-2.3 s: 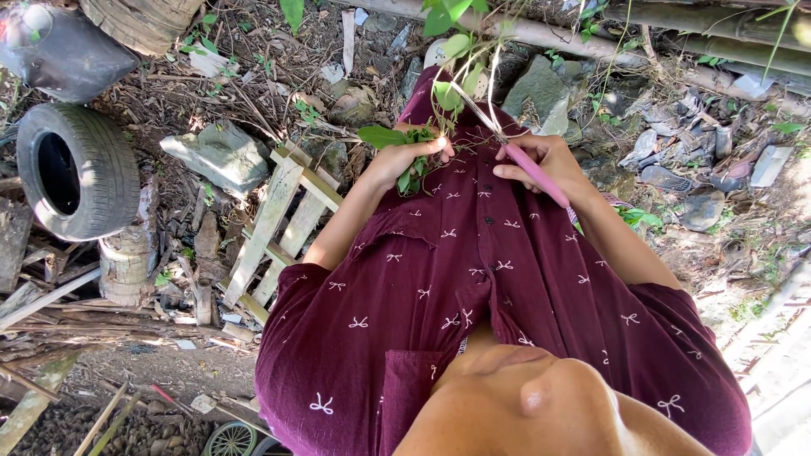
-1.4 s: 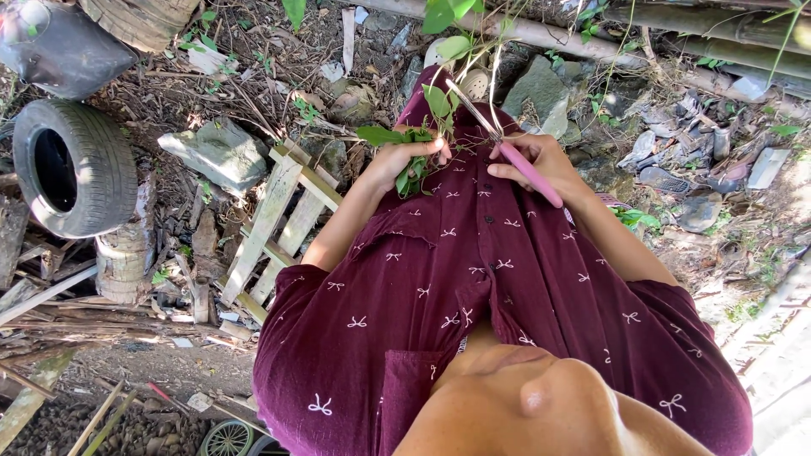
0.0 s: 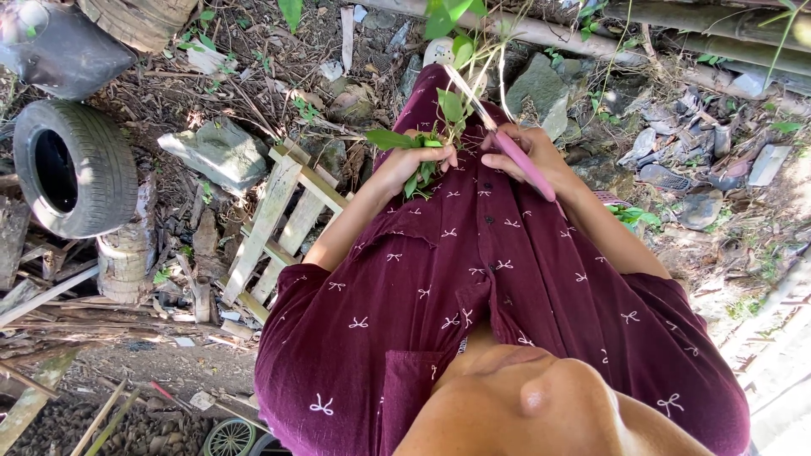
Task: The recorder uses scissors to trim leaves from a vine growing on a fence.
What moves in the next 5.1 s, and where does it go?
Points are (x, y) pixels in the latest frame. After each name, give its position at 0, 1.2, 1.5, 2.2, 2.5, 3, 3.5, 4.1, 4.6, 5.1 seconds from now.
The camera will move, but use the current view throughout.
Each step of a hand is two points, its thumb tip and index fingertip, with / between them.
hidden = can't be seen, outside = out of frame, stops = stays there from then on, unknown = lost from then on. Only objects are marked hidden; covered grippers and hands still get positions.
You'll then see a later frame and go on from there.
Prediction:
pink-handled scissors: (501, 138) (508, 160) (538, 168) (571, 193) (574, 167) (536, 138) (532, 138) (530, 135) (523, 136) (519, 136)
bunch of green vine leaves: (419, 155) (399, 106) (428, 86) (543, 63) (473, 95) (435, 114) (435, 118) (431, 121) stops
left hand: (449, 150)/(451, 163) (411, 88)/(413, 99) (462, 65)/(456, 65) (596, 31)/(598, 37) (507, 70)/(505, 80) (463, 91)/(470, 92) (466, 98)/(473, 99) (458, 102)/(456, 100) (456, 105)/(461, 119) (461, 104)/(459, 122)
right hand: (483, 160)/(488, 151) (500, 178)/(506, 140) (517, 180)/(534, 144) (536, 189)/(562, 165) (544, 176)/(562, 145) (519, 158)/(531, 122) (516, 159)/(530, 126) (510, 159)/(518, 123) (506, 158)/(512, 133) (503, 160)/(510, 131)

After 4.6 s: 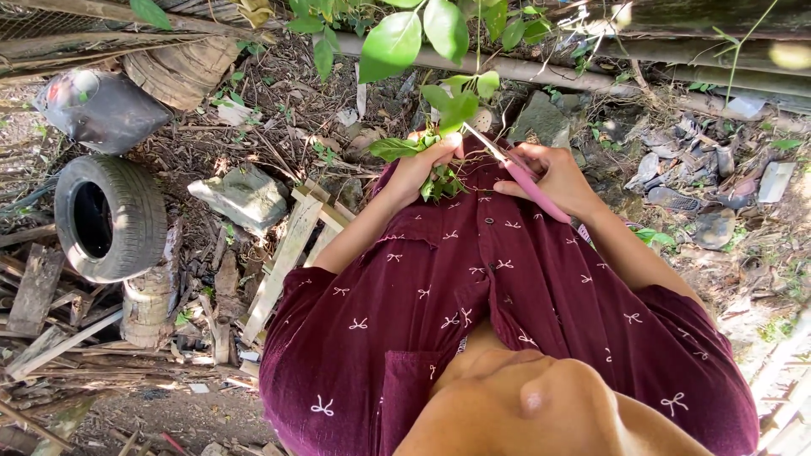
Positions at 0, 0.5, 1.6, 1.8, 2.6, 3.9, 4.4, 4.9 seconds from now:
pink-handled scissors: (513, 167) (510, 168) (571, 171) (583, 176) (599, 192) (517, 162) (523, 157) (571, 178)
bunch of green vine leaves: (427, 160) (429, 162) (440, 112) (464, 91) (532, 87) (432, 162) (418, 160) (410, 145)
left hand: (451, 144)/(457, 156) (455, 143)/(455, 159) (459, 67)/(458, 78) (473, 51)/(481, 56) (541, 22)/(546, 16) (440, 140)/(460, 124) (431, 127)/(436, 135) (418, 96)/(417, 116)
right hand: (499, 188)/(504, 165) (497, 190)/(502, 163) (536, 180)/(555, 152) (545, 181)/(563, 147) (558, 189)/(584, 158) (501, 183)/(508, 162) (505, 178)/(513, 150) (538, 184)/(543, 155)

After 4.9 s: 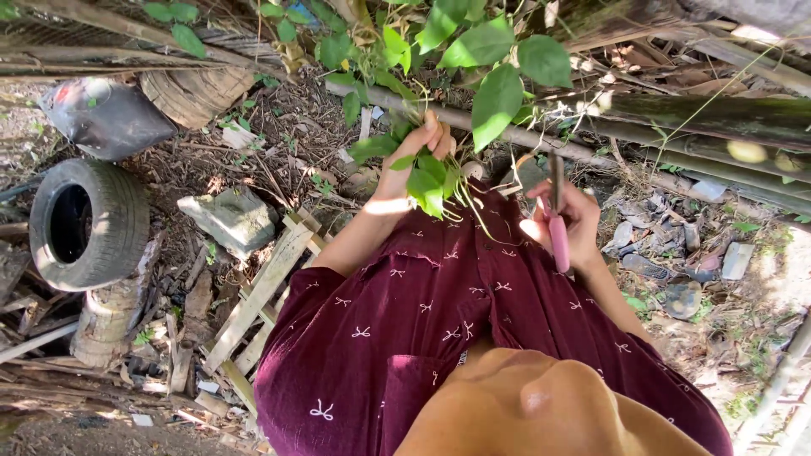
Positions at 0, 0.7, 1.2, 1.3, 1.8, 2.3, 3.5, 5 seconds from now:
pink-handled scissors: (556, 215) (584, 231) (538, 217) (529, 209) (520, 198) (537, 201) (565, 223) (537, 217)
bunch of green vine leaves: (421, 167) (496, 134) (456, 170) (450, 174) (440, 185) (440, 178) (490, 140) (457, 186)
left hand: (434, 126)/(430, 144) (536, 79)/(561, 72) (477, 157)/(478, 148) (474, 165)/(470, 158) (472, 177)/(469, 176) (447, 149)/(463, 153) (522, 119)/(535, 62) (477, 169)/(478, 164)
right hand: (527, 218)/(533, 193) (543, 231)/(561, 208) (516, 229)/(526, 196) (510, 228)/(517, 195) (502, 218)/(506, 189) (514, 217)/(521, 198) (534, 233)/(545, 214) (519, 232)/(530, 205)

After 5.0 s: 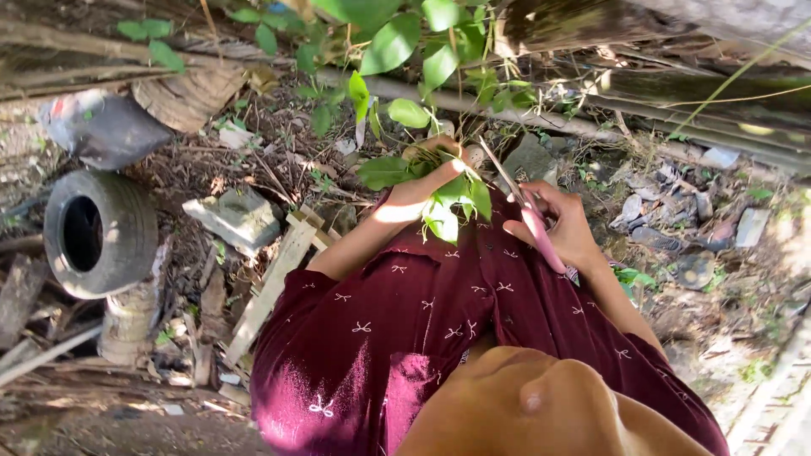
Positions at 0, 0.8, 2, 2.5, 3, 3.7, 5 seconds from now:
pink-handled scissors: (525, 209) (480, 185) (488, 179) (518, 187) (534, 193) (542, 193) (491, 179)
bunch of green vine leaves: (438, 185) (387, 189) (387, 187) (411, 154) (442, 117) (472, 103) (426, 160)
left hand: (457, 166)/(459, 161) (419, 164)/(415, 164) (400, 161)/(402, 161) (418, 128)/(426, 126) (455, 93)/(459, 90) (467, 74)/(473, 73) (445, 139)/(445, 139)
right hand: (508, 226)/(518, 197) (471, 213)/(472, 181) (475, 200)/(484, 171) (498, 196)/(511, 176) (510, 203)/(527, 186) (518, 202)/(531, 189) (474, 190)/(483, 188)

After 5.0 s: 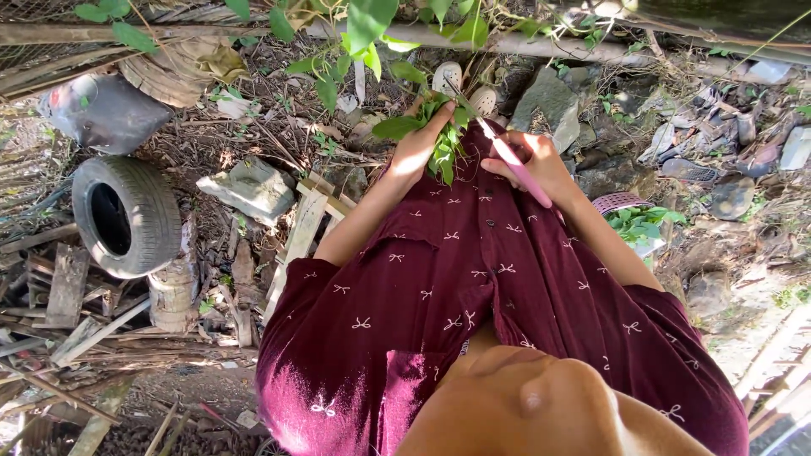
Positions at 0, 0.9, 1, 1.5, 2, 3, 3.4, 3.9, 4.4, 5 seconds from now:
pink-handled scissors: (504, 151) (541, 164) (543, 167) (542, 153) (501, 76) (502, 93) (485, 121) (486, 122) (556, 161) (535, 172)
bunch of green vine leaves: (431, 132) (479, 63) (485, 63) (461, 83) (432, 102) (417, 104) (439, 127) (443, 132) (442, 132) (446, 139)
left hand: (451, 106)/(451, 106) (493, 28)/(471, 18) (504, 30)/(494, 17) (483, 51)/(468, 49) (452, 66)/(453, 58) (438, 69)/(432, 53) (471, 107)/(477, 96) (477, 122)/(468, 104) (467, 112)/(469, 115) (468, 125)/(466, 108)
right hand: (484, 165)/(496, 160) (513, 179)/(525, 161) (516, 179)/(527, 163) (519, 168)/(531, 153) (502, 75)/(522, 60) (495, 107)/(517, 84) (484, 130)/(504, 110) (483, 133)/(503, 112) (536, 189)/(540, 165) (517, 190)/(521, 186)

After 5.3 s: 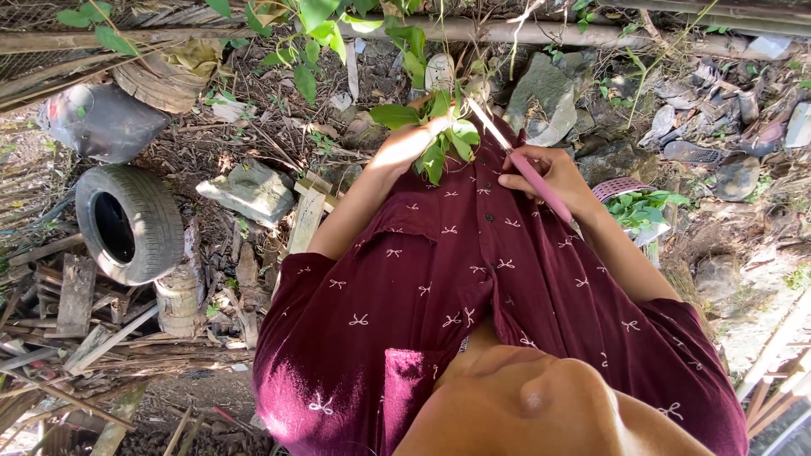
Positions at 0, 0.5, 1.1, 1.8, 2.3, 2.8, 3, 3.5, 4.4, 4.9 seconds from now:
pink-handled scissors: (517, 158) (510, 154) (512, 152) (518, 146) (519, 156) (518, 137) (522, 132) (526, 127) (523, 130) (514, 130)
bunch of green vine leaves: (433, 132) (432, 133) (431, 133) (421, 136) (410, 120) (418, 59) (442, 36) (447, 12) (435, 67) (430, 89)
left hand: (451, 115)/(438, 108) (453, 117)/(456, 102) (450, 113)/(449, 111) (454, 118)/(451, 117) (422, 87)/(431, 99) (430, 22)/(432, 10) outside outside (452, 35)/(452, 30) (444, 61)/(450, 55)
right hand: (502, 178)/(507, 170) (494, 173)/(501, 169) (496, 172)/(504, 166) (501, 168)/(501, 167) (502, 180)/(505, 163) (501, 166)/(505, 142) (502, 162)/(507, 139) (506, 156)/(512, 136) (504, 154)/(504, 146) (498, 150)/(500, 155)

